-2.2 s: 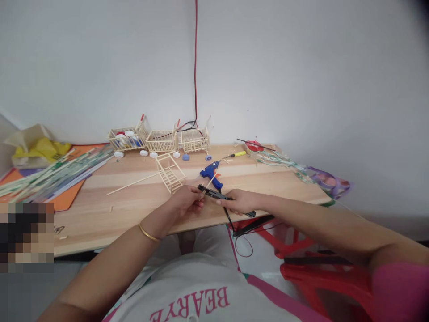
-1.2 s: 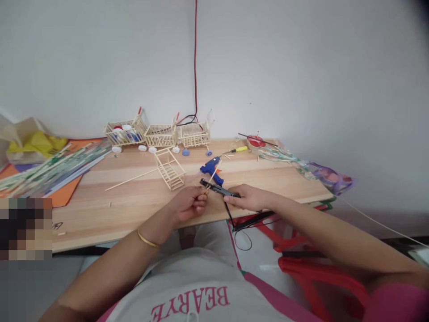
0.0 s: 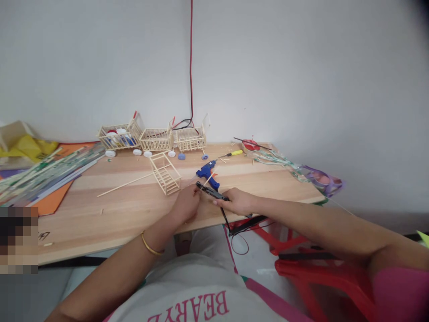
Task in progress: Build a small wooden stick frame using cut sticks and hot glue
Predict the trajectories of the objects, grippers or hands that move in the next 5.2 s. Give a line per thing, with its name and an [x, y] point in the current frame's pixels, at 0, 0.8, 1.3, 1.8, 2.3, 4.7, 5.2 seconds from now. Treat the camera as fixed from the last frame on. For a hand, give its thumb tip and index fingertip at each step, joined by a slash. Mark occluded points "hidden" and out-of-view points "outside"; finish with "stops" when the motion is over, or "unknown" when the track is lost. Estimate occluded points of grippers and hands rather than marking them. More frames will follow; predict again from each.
black cutting pliers: [219, 196] [218, 195] [225, 202] [232, 194] [227, 197] [231, 202] [230, 201]
thin wooden stick: [206, 182] [206, 182] [209, 188] [205, 184] [211, 180] [216, 183] [216, 181]
left hand: [199, 193]/[204, 196] [199, 191]/[202, 197] [196, 199]/[201, 195] [192, 193]/[195, 193] [206, 188]/[203, 191] [205, 191]/[205, 194] [207, 189]/[209, 196]
right hand: [213, 202]/[228, 210] [216, 203]/[224, 204] [217, 194]/[223, 214] [224, 192]/[230, 206] [222, 199]/[233, 212] [228, 204]/[230, 214] [228, 207]/[226, 215]

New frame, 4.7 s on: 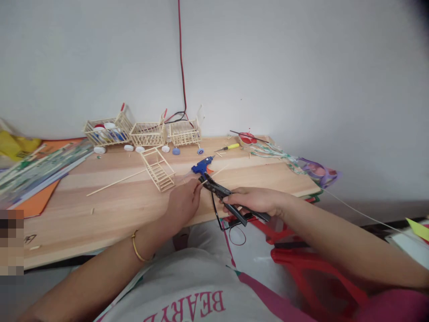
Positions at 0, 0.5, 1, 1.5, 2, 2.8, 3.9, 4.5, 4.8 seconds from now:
black cutting pliers: [227, 197] [225, 197] [223, 197] [224, 196] [224, 196] [222, 197] [217, 194] [223, 193] [229, 185]
thin wooden stick: [210, 178] [210, 176] [210, 176] [210, 176] [211, 176] [210, 178] [208, 176] [210, 168] [209, 152]
left hand: [200, 186]/[199, 189] [202, 185]/[204, 191] [201, 184]/[204, 191] [202, 185]/[204, 191] [201, 185]/[204, 191] [204, 190]/[202, 197] [198, 185]/[197, 190] [199, 179]/[195, 183] [194, 167]/[193, 172]
right hand: [224, 200]/[225, 209] [223, 203]/[222, 210] [221, 201]/[228, 212] [222, 200]/[218, 208] [221, 201]/[225, 212] [218, 206]/[226, 213] [213, 203]/[224, 208] [215, 193]/[223, 205] [226, 190]/[225, 195]

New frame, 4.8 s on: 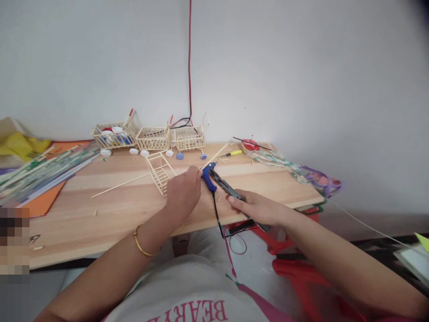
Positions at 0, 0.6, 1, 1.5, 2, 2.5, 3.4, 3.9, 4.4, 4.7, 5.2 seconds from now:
black cutting pliers: [232, 192] [236, 185] [242, 182] stops
thin wooden stick: [213, 158] [216, 179] [207, 185] [204, 182] [200, 182] [209, 182] [209, 178] [200, 170] [196, 161] stops
short wooden stick piece: hidden hidden hidden hidden [194, 179] [180, 174] [154, 200] [138, 216] [163, 217] [177, 212] [183, 193]
left hand: [198, 173]/[196, 178] [202, 187]/[203, 188] [203, 197]/[201, 199] [199, 187]/[198, 191] [195, 174]/[196, 178] [181, 179]/[185, 178] [180, 208]/[175, 222] [136, 214]/[144, 212] [167, 209]/[169, 206] [180, 205]/[179, 203] [185, 194]/[183, 192]
right hand: [229, 197]/[228, 202] [232, 182]/[228, 174] [211, 193]/[211, 194] [206, 186]/[209, 194] [202, 188]/[201, 197] [214, 187]/[206, 185] [210, 183]/[204, 182] [205, 173]/[199, 171] [201, 181]/[198, 183] [196, 192]/[197, 193] [184, 199]/[187, 199]

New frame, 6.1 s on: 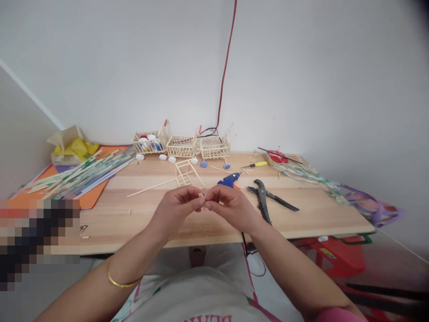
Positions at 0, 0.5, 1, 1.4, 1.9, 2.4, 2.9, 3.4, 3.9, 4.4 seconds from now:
blue hot glue gun: [229, 181] [229, 181] [229, 181] [229, 181] [229, 181] [229, 181] [235, 176] [199, 158] [204, 157] [209, 156]
short wooden stick piece: [202, 196] [172, 170] [180, 168] [185, 166] [186, 168] [184, 167] [184, 168] [184, 169] [180, 165] [178, 164]
left hand: [207, 200]/[204, 199] [175, 168]/[172, 171] [183, 165]/[183, 176] [184, 166]/[182, 175] [185, 168]/[183, 176] [184, 169]/[182, 175] [184, 169]/[182, 176] [184, 171]/[182, 178] [177, 170]/[177, 168] [175, 170]/[180, 169]
right hand: [206, 204]/[207, 204] [191, 167]/[189, 169] [188, 168]/[186, 171] [193, 166]/[194, 166] [189, 167]/[191, 173] [240, 176]/[241, 181] [232, 184]/[234, 182] [190, 169]/[193, 165] [194, 166]/[198, 165] [197, 166]/[200, 170]

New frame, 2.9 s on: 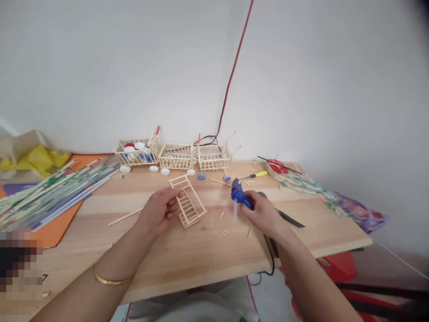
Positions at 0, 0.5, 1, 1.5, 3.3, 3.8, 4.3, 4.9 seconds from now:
blue hot glue gun: [240, 194] [201, 175] [207, 176] [215, 176] hidden hidden hidden [206, 196]
short wooden stick piece: [182, 189] [182, 190] [177, 186] [175, 186] [167, 188] [166, 189] [156, 181] [158, 184]
left hand: [183, 190]/[180, 198] [183, 193]/[181, 202] [175, 194]/[175, 190] [172, 195]/[178, 192] [169, 190]/[173, 188] [169, 191]/[172, 189] [158, 180]/[160, 185] [159, 183]/[161, 187]
right hand: [238, 204]/[239, 201] [191, 190]/[193, 184] [196, 188]/[200, 185] [201, 190]/[203, 192] unknown

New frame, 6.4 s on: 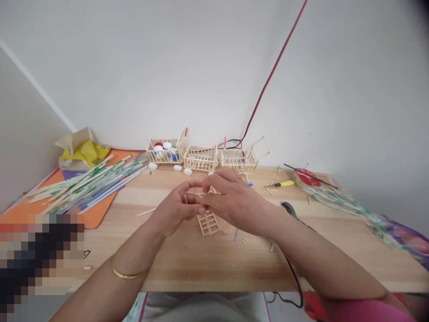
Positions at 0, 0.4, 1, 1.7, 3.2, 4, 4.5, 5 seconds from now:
blue hot glue gun: [243, 206] [241, 217] hidden hidden [249, 209] [247, 215] [240, 215] hidden
short wooden stick piece: hidden hidden hidden hidden [168, 177] [192, 192] [194, 195] [195, 197]
left hand: [206, 209]/[204, 187] [197, 189]/[191, 195] [205, 197]/[201, 204] [205, 198]/[201, 203] [176, 178]/[176, 171] [193, 197]/[191, 193] [196, 200]/[193, 198] [196, 201]/[194, 199]
right hand: [208, 204]/[205, 207] [215, 189]/[213, 192] [211, 191]/[210, 195] [211, 190]/[211, 194] [256, 222]/[258, 212] [242, 236]/[240, 227] [230, 230]/[234, 229] unknown

